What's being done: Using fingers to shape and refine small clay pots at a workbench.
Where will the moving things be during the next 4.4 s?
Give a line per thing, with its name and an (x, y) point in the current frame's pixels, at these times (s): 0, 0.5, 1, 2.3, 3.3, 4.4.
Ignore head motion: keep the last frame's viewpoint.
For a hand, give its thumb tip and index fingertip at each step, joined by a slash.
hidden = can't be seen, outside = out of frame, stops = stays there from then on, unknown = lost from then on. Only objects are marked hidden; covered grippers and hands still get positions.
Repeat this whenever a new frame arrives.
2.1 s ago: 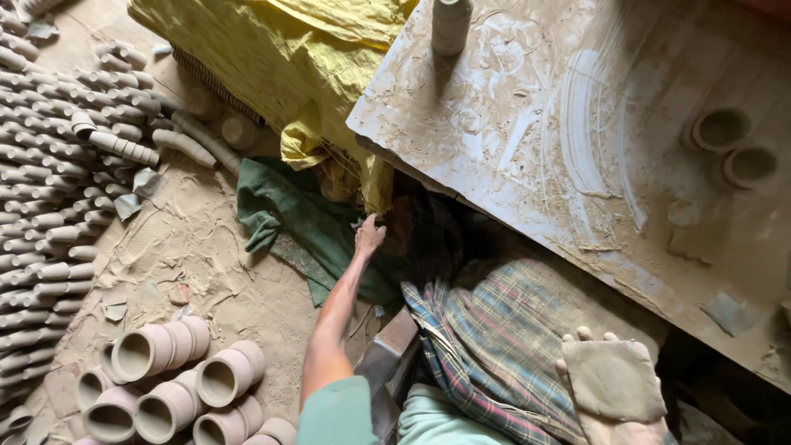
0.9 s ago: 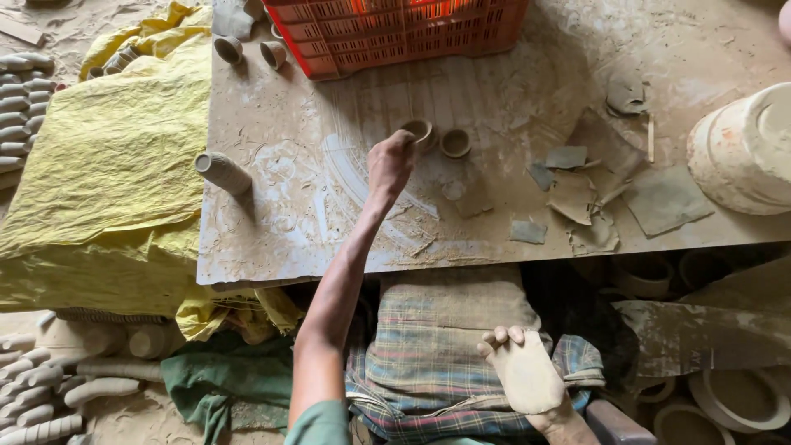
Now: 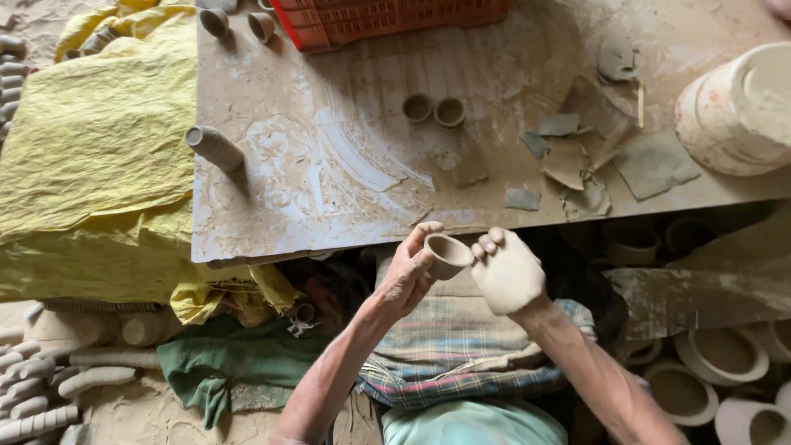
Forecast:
small ribbed clay cup: (446, 256) (467, 278) (455, 269) hidden (446, 264) (422, 258)
dusty square sanding pad: (508, 274) (491, 280) (459, 256) (453, 275) (467, 259) (468, 261)
left hand: (431, 251)/(441, 231) (483, 289)/(466, 258) (455, 266)/(461, 266) (453, 263)/(461, 254) (457, 263)/(454, 257) (414, 247)/(420, 241)
right hand: (509, 239)/(504, 242) (471, 237)/(461, 250) (458, 275)/(443, 269) (448, 286)/(429, 272) (460, 220)/(427, 232) (457, 221)/(454, 239)

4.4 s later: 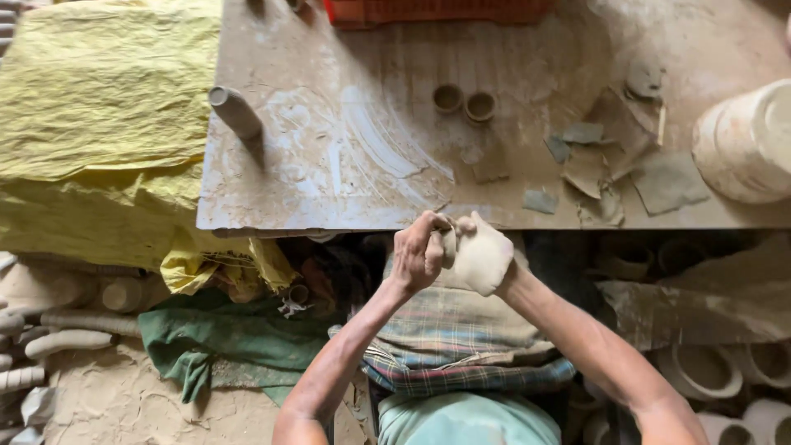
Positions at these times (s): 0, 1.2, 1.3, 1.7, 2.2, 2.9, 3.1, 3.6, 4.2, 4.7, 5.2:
small ribbed clay cup: (445, 246) (461, 278) (467, 267) (460, 259) (451, 249) hidden hidden hidden (420, 229) (444, 235) (468, 248)
dusty square sanding pad: (483, 257) (480, 273) (484, 264) (467, 269) (483, 257) (466, 270) (474, 270) (465, 277) (516, 251) (501, 252) (507, 249)
left hand: (438, 235)/(445, 230) (470, 279)/(471, 272) (464, 260)/(469, 254) (460, 245)/(470, 235) (445, 235)/(451, 230) (456, 248)/(467, 240) (462, 271)/(463, 265) (463, 256)/(472, 235) (410, 203)/(426, 215) (442, 218)/(442, 224) (451, 228)/(475, 238)
right hand: (477, 217)/(473, 233) (468, 221)/(436, 236) (474, 220)/(441, 227) (484, 227)/(465, 240) (477, 212)/(466, 229) (462, 266)/(448, 261) (478, 215)/(446, 222) (482, 211)/(464, 223) (509, 211)/(497, 224) (504, 208)/(494, 224) (523, 204)/(504, 215)

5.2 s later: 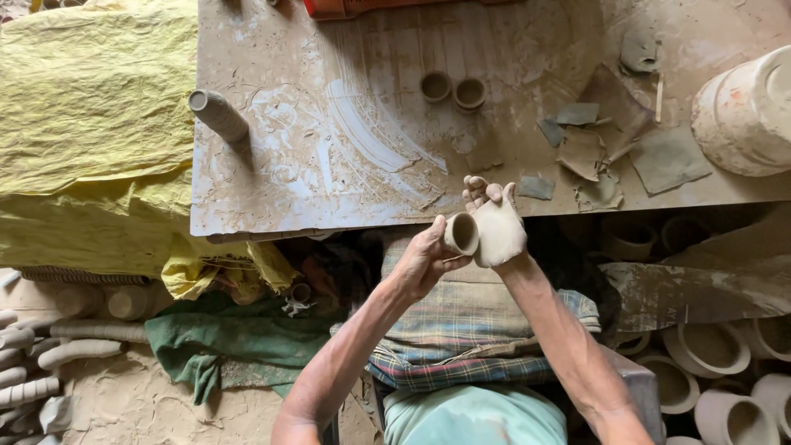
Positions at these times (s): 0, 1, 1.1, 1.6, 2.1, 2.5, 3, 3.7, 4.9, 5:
small ribbed clay cup: (457, 235) (468, 241) (470, 239) (481, 242) (487, 242) (478, 246) (480, 252) (499, 239) (498, 226) (498, 227)
dusty square sanding pad: (498, 232) (487, 240) (488, 239) (495, 245) (501, 242) (490, 241) (492, 245) (513, 231) (516, 215) (516, 217)
left hand: (438, 216)/(464, 224) (478, 252)/(461, 218) (474, 248)/(464, 214) (485, 265)/(472, 221) (468, 241)/(482, 241) (476, 250)/(486, 240) (478, 272)/(481, 231) (497, 265)/(493, 218) (492, 226)/(493, 216) (496, 230)/(491, 211)
right hand: (512, 185)/(493, 198) (508, 226)/(472, 204) (507, 228)/(474, 204) (495, 239)/(482, 205) (499, 246)/(494, 205) (505, 243)/(488, 204) (503, 236)/(483, 208) (520, 239)/(495, 203) (519, 236)/(510, 192) (518, 239)/(505, 195)

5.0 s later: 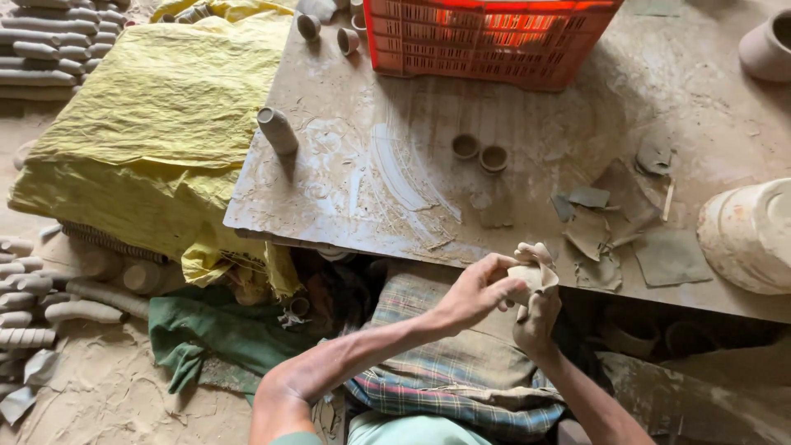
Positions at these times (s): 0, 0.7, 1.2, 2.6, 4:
small ribbed clay cup: (524, 282) (526, 277) (530, 279) (533, 285) (460, 265)
left hand: (522, 283)/(520, 267) (525, 274)/(525, 267) (513, 293)/(540, 272) (502, 290)/(539, 289) (443, 243)/(463, 258)
right hand: (541, 295)/(536, 254) (549, 288)/(541, 246) (556, 272)/(536, 241) (557, 265)/(533, 242) (536, 282)/(530, 265)

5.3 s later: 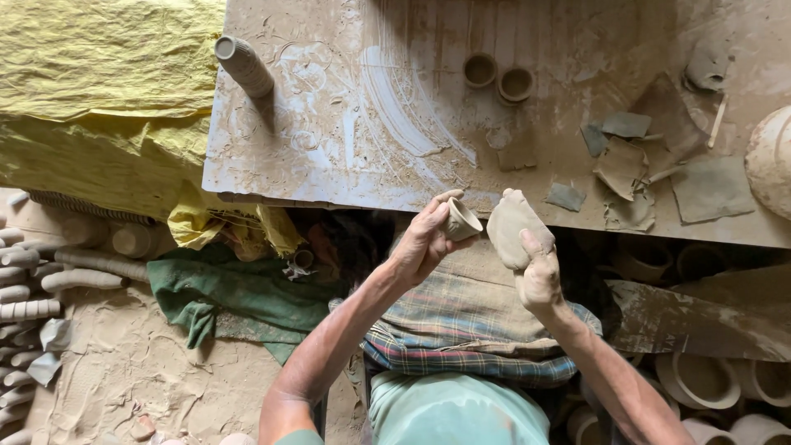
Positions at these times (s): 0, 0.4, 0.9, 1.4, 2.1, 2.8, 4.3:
small ribbed clay cup: (461, 220) (463, 210) (469, 207) (486, 220) (488, 231) (469, 215) (463, 195)
dusty square sanding pad: (515, 231) (513, 231) (494, 229) (490, 216) (485, 220) (508, 199) (489, 213)
left hand: (444, 203)/(461, 193) (440, 201)/(468, 204) (474, 235)/(486, 228) (475, 244)/(489, 239) (474, 230)/(487, 232) (460, 218)/(472, 221) (456, 204)/(468, 196)
right hand: (525, 235)/(515, 208) (528, 229)/(514, 202) (521, 217)/(493, 195) (517, 209)/(480, 197) (519, 204)/(480, 188) (542, 191)/(507, 172) (518, 197)/(479, 173)

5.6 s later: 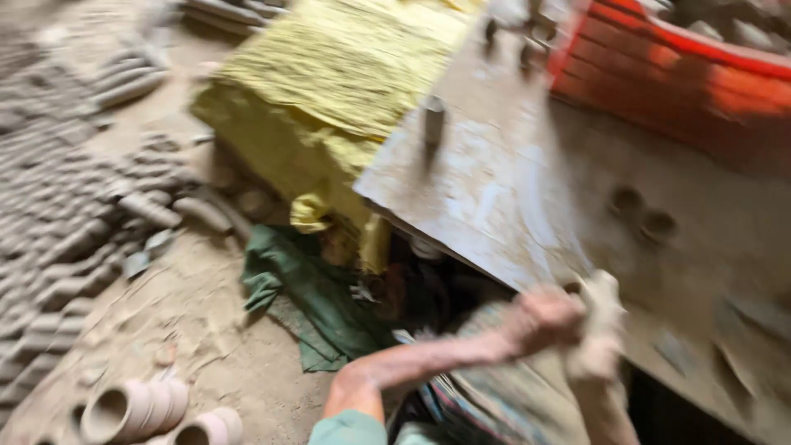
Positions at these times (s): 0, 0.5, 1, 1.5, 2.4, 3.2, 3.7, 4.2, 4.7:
small ribbed clay cup: (571, 300) (574, 276) (564, 283) (589, 315) (573, 294) (574, 286) (574, 292) (579, 288) (573, 279)
dusty square sanding pad: (598, 309) (588, 307) (615, 314) (602, 314) (601, 317) (593, 321) (596, 317) (603, 312) hidden
left hand: (574, 316)/(577, 308) (587, 311)/(590, 299) (548, 271)/(566, 277) (572, 309)/(584, 305) (565, 300)/(579, 294) (569, 317)/(587, 313) (563, 297)/(575, 297) (568, 302)/(579, 294) (571, 304)/(581, 292)
right hand: (606, 305)/(590, 283) (649, 302)/(604, 288) (647, 314)/(616, 310) (635, 320)/(597, 293) (642, 318)/(604, 287) (638, 322)/(602, 290) (630, 323)/(600, 292) (597, 330)/(609, 299) (577, 311)/(595, 282)

